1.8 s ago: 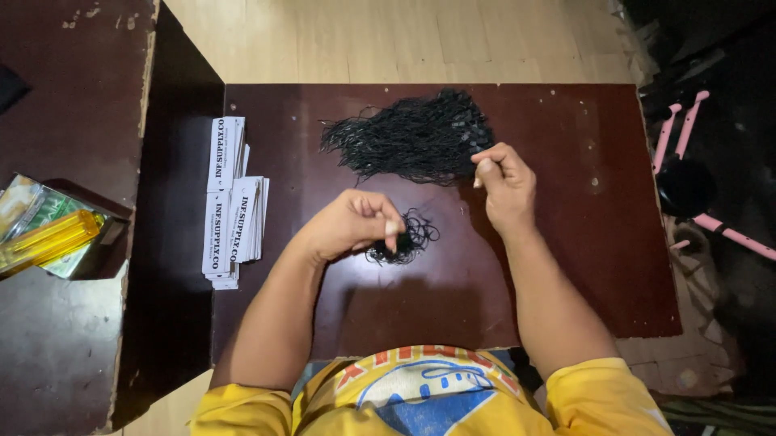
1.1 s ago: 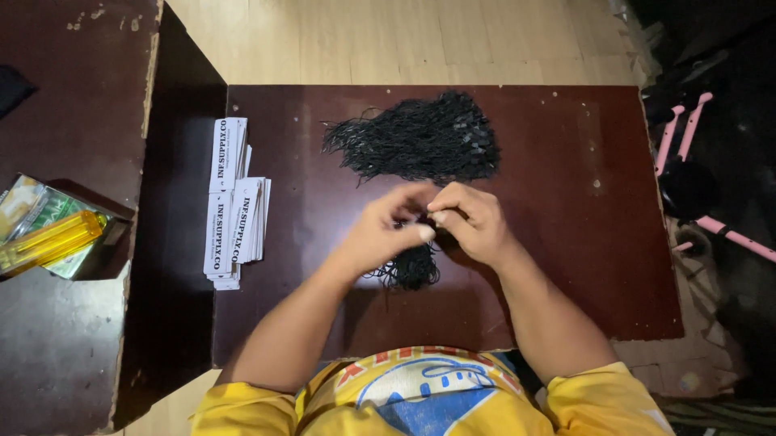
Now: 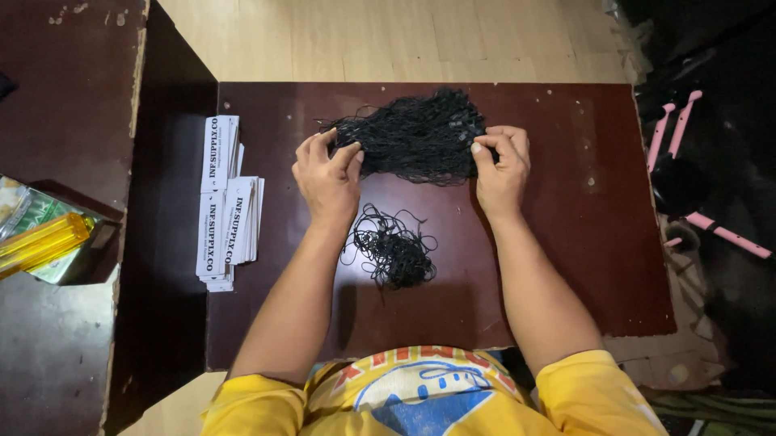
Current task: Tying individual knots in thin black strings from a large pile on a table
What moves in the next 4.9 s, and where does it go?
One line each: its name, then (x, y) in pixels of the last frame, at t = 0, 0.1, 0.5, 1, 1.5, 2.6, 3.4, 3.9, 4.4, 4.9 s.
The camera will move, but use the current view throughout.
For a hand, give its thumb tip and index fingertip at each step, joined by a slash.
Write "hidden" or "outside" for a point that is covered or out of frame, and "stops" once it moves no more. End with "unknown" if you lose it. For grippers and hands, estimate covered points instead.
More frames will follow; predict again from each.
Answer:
thin black string: hidden hidden hidden hidden (410, 212) (411, 205) (427, 174) (442, 187) (435, 205) (429, 166)
left hand: (358, 153)/(357, 149) (361, 154)/(357, 147) (341, 157)/(335, 130) (342, 159)/(340, 135) (408, 205)/(413, 191) (381, 213)/(388, 205) (368, 182)/(372, 176) (408, 215)/(407, 197) (431, 230)/(418, 169) (373, 176)/(377, 178)
right hand: (478, 145)/(478, 142) (476, 146)/(477, 141) (475, 152)/(473, 147) (379, 240)/(388, 235) (416, 214)/(413, 210) (438, 204)/(434, 191) (491, 153)/(493, 149) (488, 154)/(492, 151) (445, 189)/(448, 194) (487, 148)/(489, 148)

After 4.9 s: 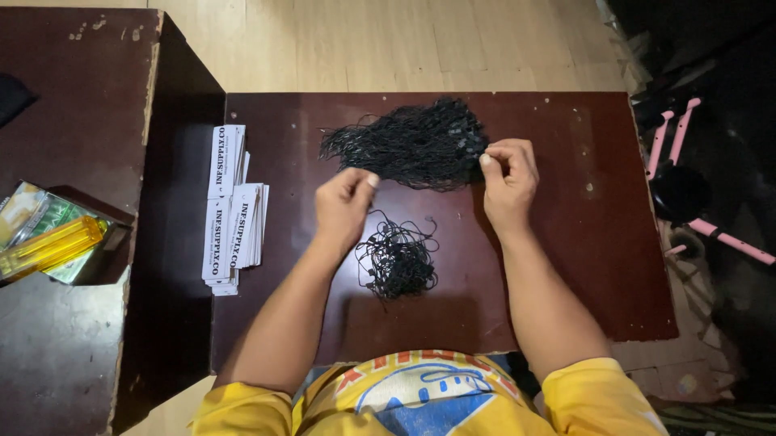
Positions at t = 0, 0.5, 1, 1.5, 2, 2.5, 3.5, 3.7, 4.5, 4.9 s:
thin black string: (429, 171) (419, 159) (419, 156) hidden hidden hidden hidden hidden hidden hidden
thin black string: hidden hidden hidden (429, 229) (429, 220) (434, 186) (418, 156) (414, 154) hidden hidden
left hand: (375, 181)/(379, 182) (359, 163)/(357, 163) (359, 164)/(350, 149) (353, 163)/(344, 146) (397, 195)/(398, 177) (415, 203)/(420, 201) (356, 158)/(352, 159) (355, 160)/(351, 158) (371, 179)/(378, 171) (384, 187)/(392, 181)
right hand: (485, 153)/(488, 152) (480, 151)/(482, 150) (481, 151)/(485, 146) (430, 220)/(429, 216) (427, 206)/(432, 207) (461, 158)/(453, 153) (481, 146)/(485, 143) (475, 148)/(478, 145) (419, 206)/(421, 208) (400, 267)/(404, 254)

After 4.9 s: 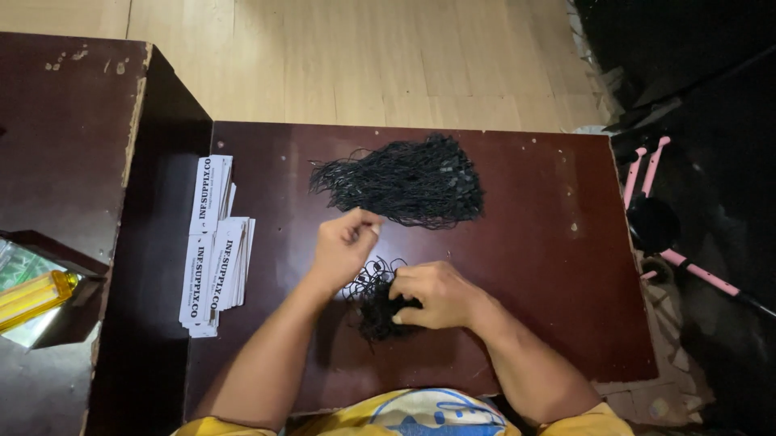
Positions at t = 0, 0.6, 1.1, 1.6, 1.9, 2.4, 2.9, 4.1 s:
thin black string: hidden hidden hidden hidden hidden (390, 267) (394, 265) (415, 252)
left hand: (374, 228)/(382, 223) (391, 240)/(394, 234) (393, 242)/(395, 235) (393, 243)/(395, 236) (390, 242)/(394, 236) (392, 241)/(395, 235) (395, 241)/(401, 235) (404, 252)/(411, 250)
right hand: (389, 315)/(393, 301) (384, 279)/(397, 281) (384, 280)/(398, 281) (393, 270)/(395, 272) (389, 272)/(392, 272) (397, 263)/(392, 266) (398, 262)/(397, 261) (431, 241)/(429, 236)

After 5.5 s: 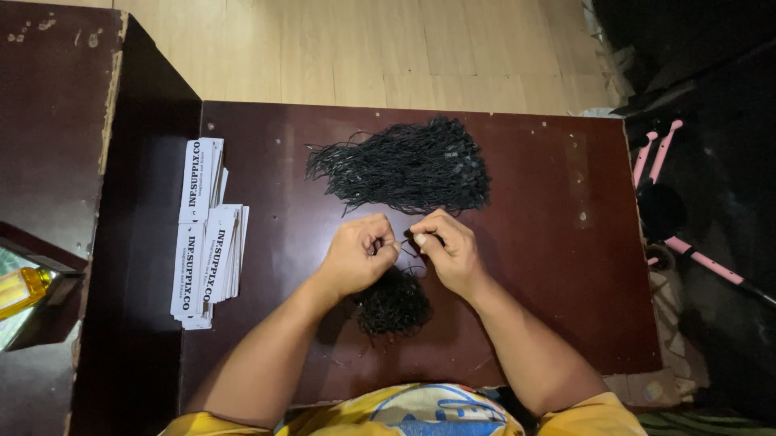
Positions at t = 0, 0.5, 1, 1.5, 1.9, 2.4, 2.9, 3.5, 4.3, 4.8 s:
thin black string: (404, 239) (411, 242) (412, 246) (410, 241) (408, 241) (393, 225) (378, 213) (414, 198) hidden hidden
left hand: (396, 247)/(387, 252) (411, 252)/(410, 237) (415, 264)/(417, 232) (406, 247)/(405, 247) (403, 245)/(404, 246) (371, 222)/(374, 226) (334, 189)/(338, 191) (349, 193)/(349, 194) (350, 369)/(322, 375) unknown
right hand: (420, 233)/(413, 232) (414, 238)/(417, 240) (415, 242)/(417, 244) (414, 238)/(409, 239) (412, 241)/(410, 239) (419, 233)/(414, 231) (422, 230)/(418, 226) (478, 190)/(477, 188) (476, 189)/(482, 182) (486, 186)/(489, 181)

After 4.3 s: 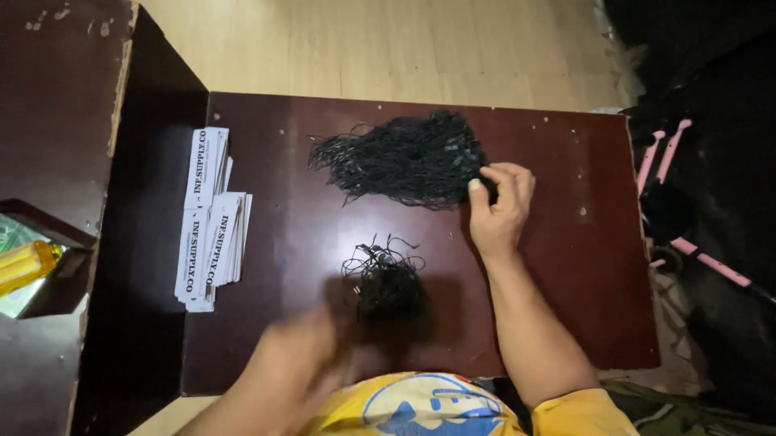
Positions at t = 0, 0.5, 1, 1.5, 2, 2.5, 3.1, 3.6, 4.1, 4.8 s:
right hand: (474, 181)/(480, 175) (484, 178)/(487, 173) (491, 176)/(493, 173) (389, 255)/(389, 255) (381, 256)/(390, 253) (388, 252)/(401, 257) (388, 256)/(405, 258) (392, 253)/(406, 259) (410, 237)/(413, 234) (414, 236)/(410, 233)

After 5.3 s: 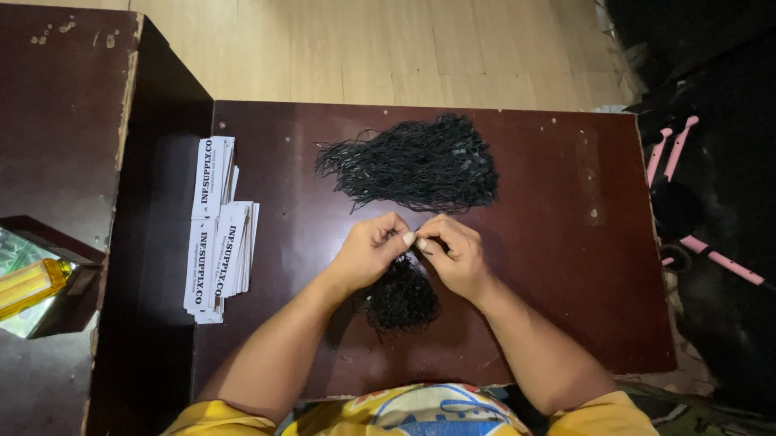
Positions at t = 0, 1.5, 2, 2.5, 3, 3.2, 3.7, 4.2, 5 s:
thin black string: (415, 239) (422, 238) (420, 231) (421, 239) (440, 222) (447, 214) (447, 206) (448, 207) (436, 224)
left hand: (411, 237)/(407, 241) (424, 260)/(425, 232) (412, 240)/(410, 247) (423, 257)/(419, 241) (408, 240)/(407, 244) (405, 236)/(404, 240) (387, 218)/(385, 222) (399, 236)/(395, 242) (410, 241)/(411, 241)
right hand: (420, 237)/(419, 237) (431, 232)/(426, 227) (439, 223)/(427, 221) (430, 234)/(424, 236) (483, 197)/(482, 195) (503, 187)/(505, 184) (515, 179)/(520, 174) (512, 180)/(517, 174) (459, 208)/(460, 212)

